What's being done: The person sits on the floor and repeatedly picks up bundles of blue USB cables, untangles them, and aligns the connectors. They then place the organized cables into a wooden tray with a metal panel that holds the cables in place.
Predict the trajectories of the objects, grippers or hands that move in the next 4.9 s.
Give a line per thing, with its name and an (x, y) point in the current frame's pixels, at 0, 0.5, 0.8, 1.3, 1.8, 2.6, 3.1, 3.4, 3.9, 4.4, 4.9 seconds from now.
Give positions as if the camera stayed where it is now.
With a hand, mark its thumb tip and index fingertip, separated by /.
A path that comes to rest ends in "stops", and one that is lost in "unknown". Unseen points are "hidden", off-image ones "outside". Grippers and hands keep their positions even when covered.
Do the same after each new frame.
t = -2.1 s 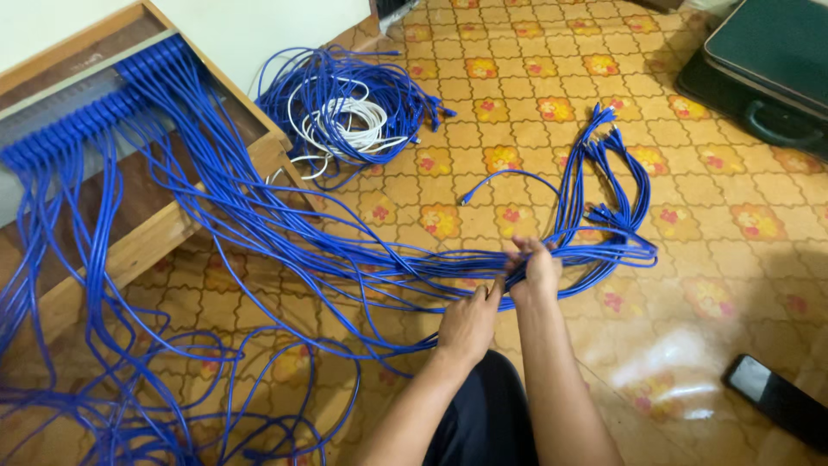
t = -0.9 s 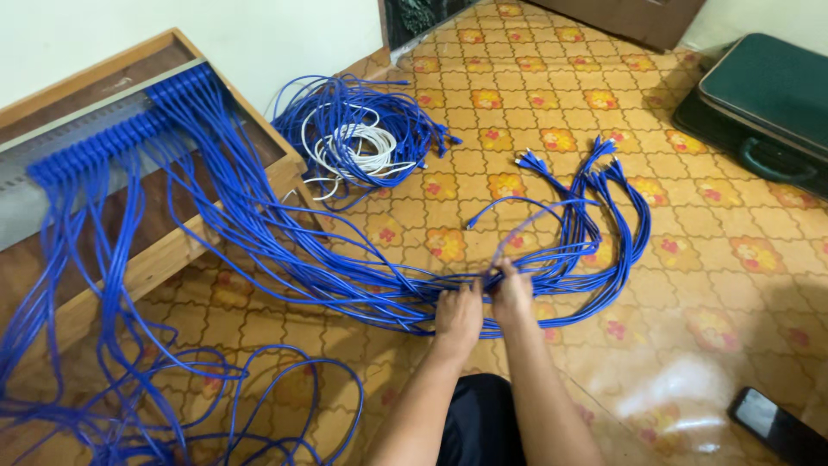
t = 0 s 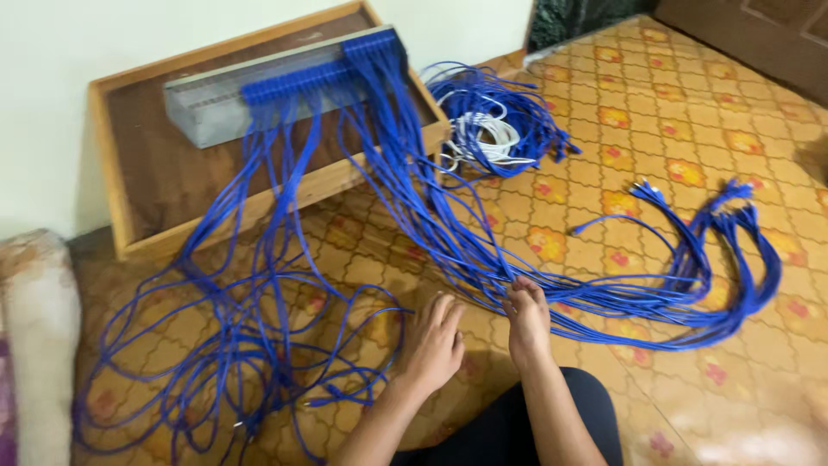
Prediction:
looped bundle of blue USB cables: (362, 330) (371, 319) (351, 321) (321, 297) (287, 286) (315, 287) (343, 335) (340, 325) (294, 342) (358, 314) (351, 308)
left hand: (458, 335)/(460, 306) (358, 356)/(344, 324) (331, 341)/(315, 314) (288, 325)/(273, 301) (274, 311)/(261, 296) (308, 324)/(291, 307) (309, 327)/(343, 354) (297, 310)/(317, 315) (251, 320)/(245, 303) (270, 315)/(290, 319) (310, 314)/(327, 322)
right hand: (516, 293)/(519, 281) (394, 329)/(388, 311) (355, 330)/(351, 302) (332, 303)/(327, 275) (278, 279)/(287, 249) (312, 235)/(302, 252) (298, 287)/(313, 272) (313, 286)/(322, 298) (365, 268)/(366, 248) (345, 260)/(343, 269) (322, 282)/(319, 272)

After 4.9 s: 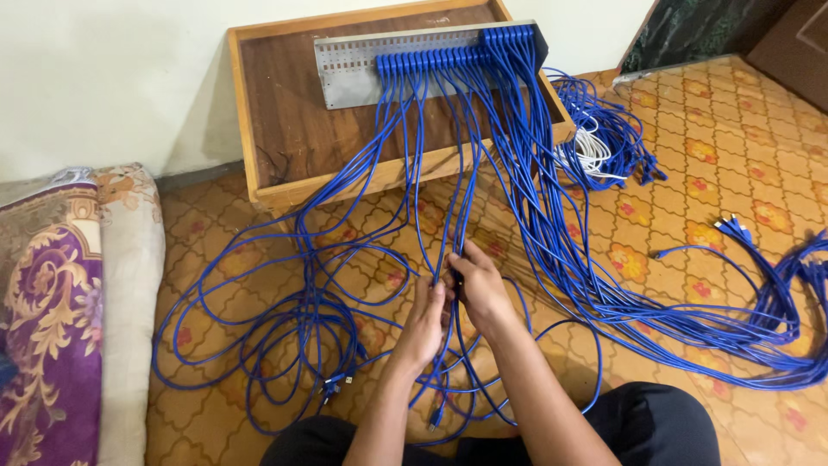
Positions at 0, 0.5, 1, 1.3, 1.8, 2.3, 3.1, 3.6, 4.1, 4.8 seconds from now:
looped bundle of blue USB cables: (452, 287) (452, 287) (388, 329) (455, 307) (481, 305) (445, 329) (551, 331) (455, 447) (526, 401) (473, 385)
left hand: (440, 283)/(450, 294) (456, 309)/(455, 321) (366, 286)/(379, 305) (461, 320)/(459, 319) (501, 355)/(500, 333) (402, 228)/(420, 257) (473, 356)/(454, 357) (388, 323)/(362, 350) (500, 388)/(491, 384) (468, 390)/(456, 390)
right hand: (452, 255)/(447, 245) (459, 248)/(450, 249) (532, 244)/(535, 224) (457, 277)/(454, 287) (495, 221)/(491, 219) (446, 395)/(442, 386) (709, 261)/(676, 246) (535, 321)/(511, 304) (541, 334)/(562, 300) (438, 277)/(435, 267)

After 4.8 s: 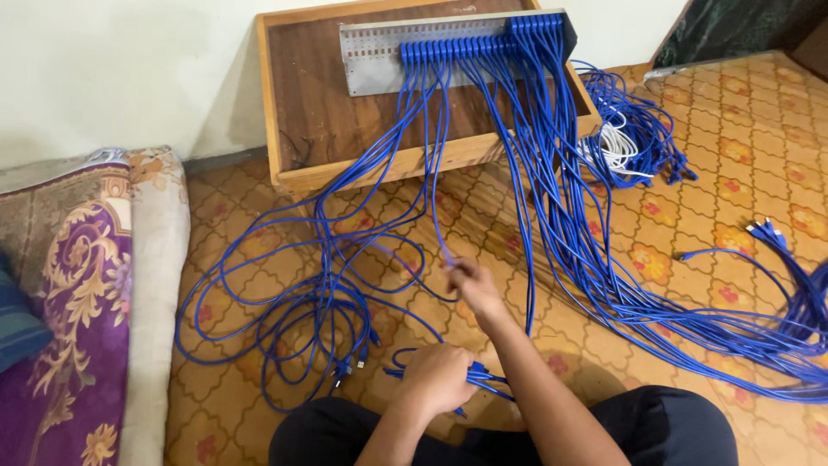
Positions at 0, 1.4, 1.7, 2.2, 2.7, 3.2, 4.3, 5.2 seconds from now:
looped bundle of blue USB cables: (481, 375) (431, 310) (434, 310) (468, 290) (447, 280) (482, 298) (420, 314) (442, 315)
left hand: (476, 380)/(464, 379) (409, 317)/(387, 306) (417, 320)/(403, 309) (449, 281)/(458, 238) (423, 266)/(410, 226) (458, 297)/(452, 296) (385, 309)/(384, 295) (420, 314)/(424, 274)
right hand: (452, 268)/(451, 258) (423, 240)/(417, 217) (412, 241)/(407, 213) (443, 223)/(448, 212) (526, 202)/(526, 185) (495, 241)/(474, 239) (486, 297)/(496, 279) (435, 315)/(436, 287)

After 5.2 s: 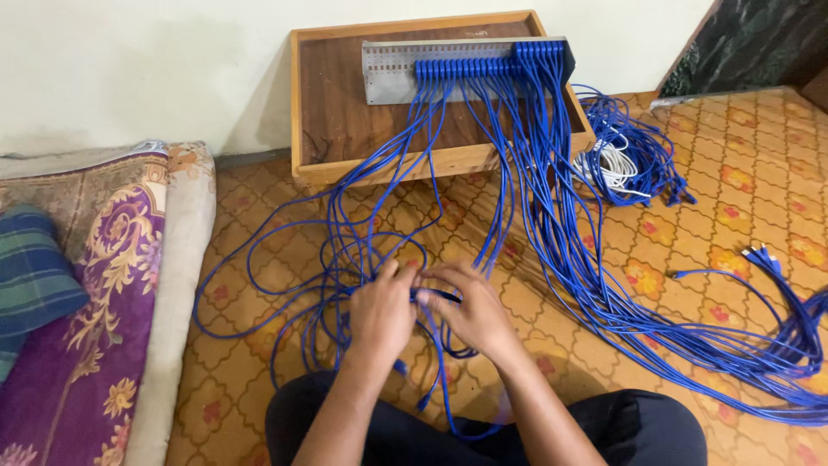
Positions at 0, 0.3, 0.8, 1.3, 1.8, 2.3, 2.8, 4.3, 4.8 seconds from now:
looped bundle of blue USB cables: (427, 300) (443, 316) (473, 315) (474, 311) (492, 323) (498, 322) (471, 292) (491, 306) (490, 306)
tangled bunch of blue USB cables: (330, 274) (330, 274) (330, 274) (330, 274) (330, 274) (330, 274) (330, 274) (330, 274) (329, 255)
left hand: (409, 301)/(414, 265) (426, 317)/(429, 287) (447, 311)/(452, 287) (462, 291)/(434, 241) (484, 334)/(481, 301) (475, 331)/(485, 319) (402, 296)/(403, 299) (440, 206)/(410, 194) (387, 178)/(369, 157)
right hand: (419, 298)/(423, 274) (437, 330)/(433, 299) (560, 310)/(549, 302) (565, 274)/(562, 283) (487, 337)/(493, 329) (516, 336)/(512, 324) (514, 326)/(527, 331) (499, 316)/(510, 327) (504, 320)/(522, 331)

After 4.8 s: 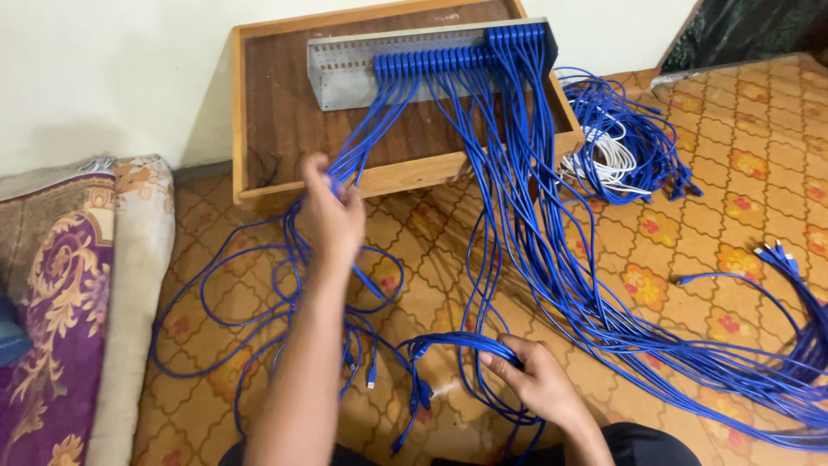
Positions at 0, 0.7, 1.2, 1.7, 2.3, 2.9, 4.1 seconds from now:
tangled bunch of blue USB cables: (295, 278) (316, 282) (321, 280) (307, 267) (305, 267) (305, 260) (301, 254)
left hand: (350, 195)/(327, 173) (325, 191)/(315, 180) (316, 162)/(312, 158) (393, 184)/(385, 157) (381, 160)/(384, 156) (385, 150)/(382, 150) (363, 166)/(365, 149)

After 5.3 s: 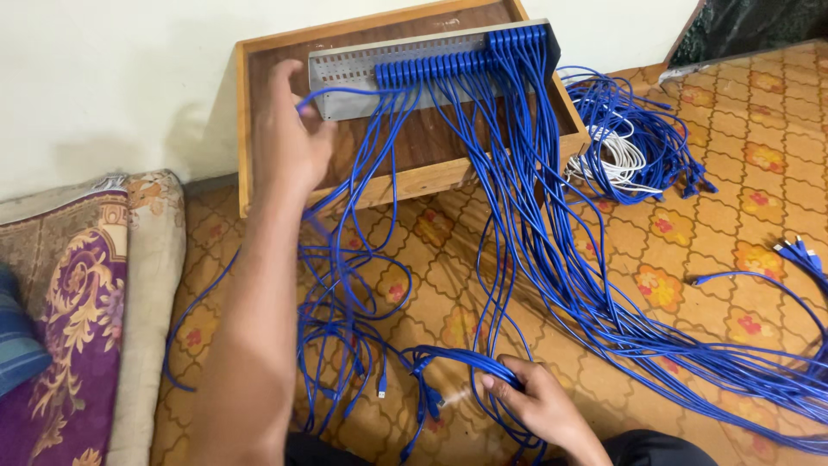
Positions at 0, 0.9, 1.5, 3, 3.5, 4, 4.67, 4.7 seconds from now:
looped bundle of blue USB cables: (474, 359) (471, 363) (472, 362) (414, 268) (425, 311) (530, 317) (448, 347) (446, 348)
tangled bunch of blue USB cables: (330, 285) (321, 300) (306, 295) (277, 315) (272, 328) (335, 338) (284, 347) (284, 347)
left hand: (319, 128)/(300, 83) (281, 186)/(274, 169) (371, 223)/(358, 203) (412, 213)/(429, 210) (435, 259)/(440, 262) (303, 93)/(329, 101) (412, 300)/(419, 285) (420, 315)/(425, 303)
right hand: (485, 380)/(502, 393) (482, 388)/(499, 399) (485, 385)/(504, 395) (420, 246)/(418, 257) (428, 300)/(426, 274) (539, 314)/(543, 328) (443, 281)/(431, 296) (444, 277)/(430, 290)

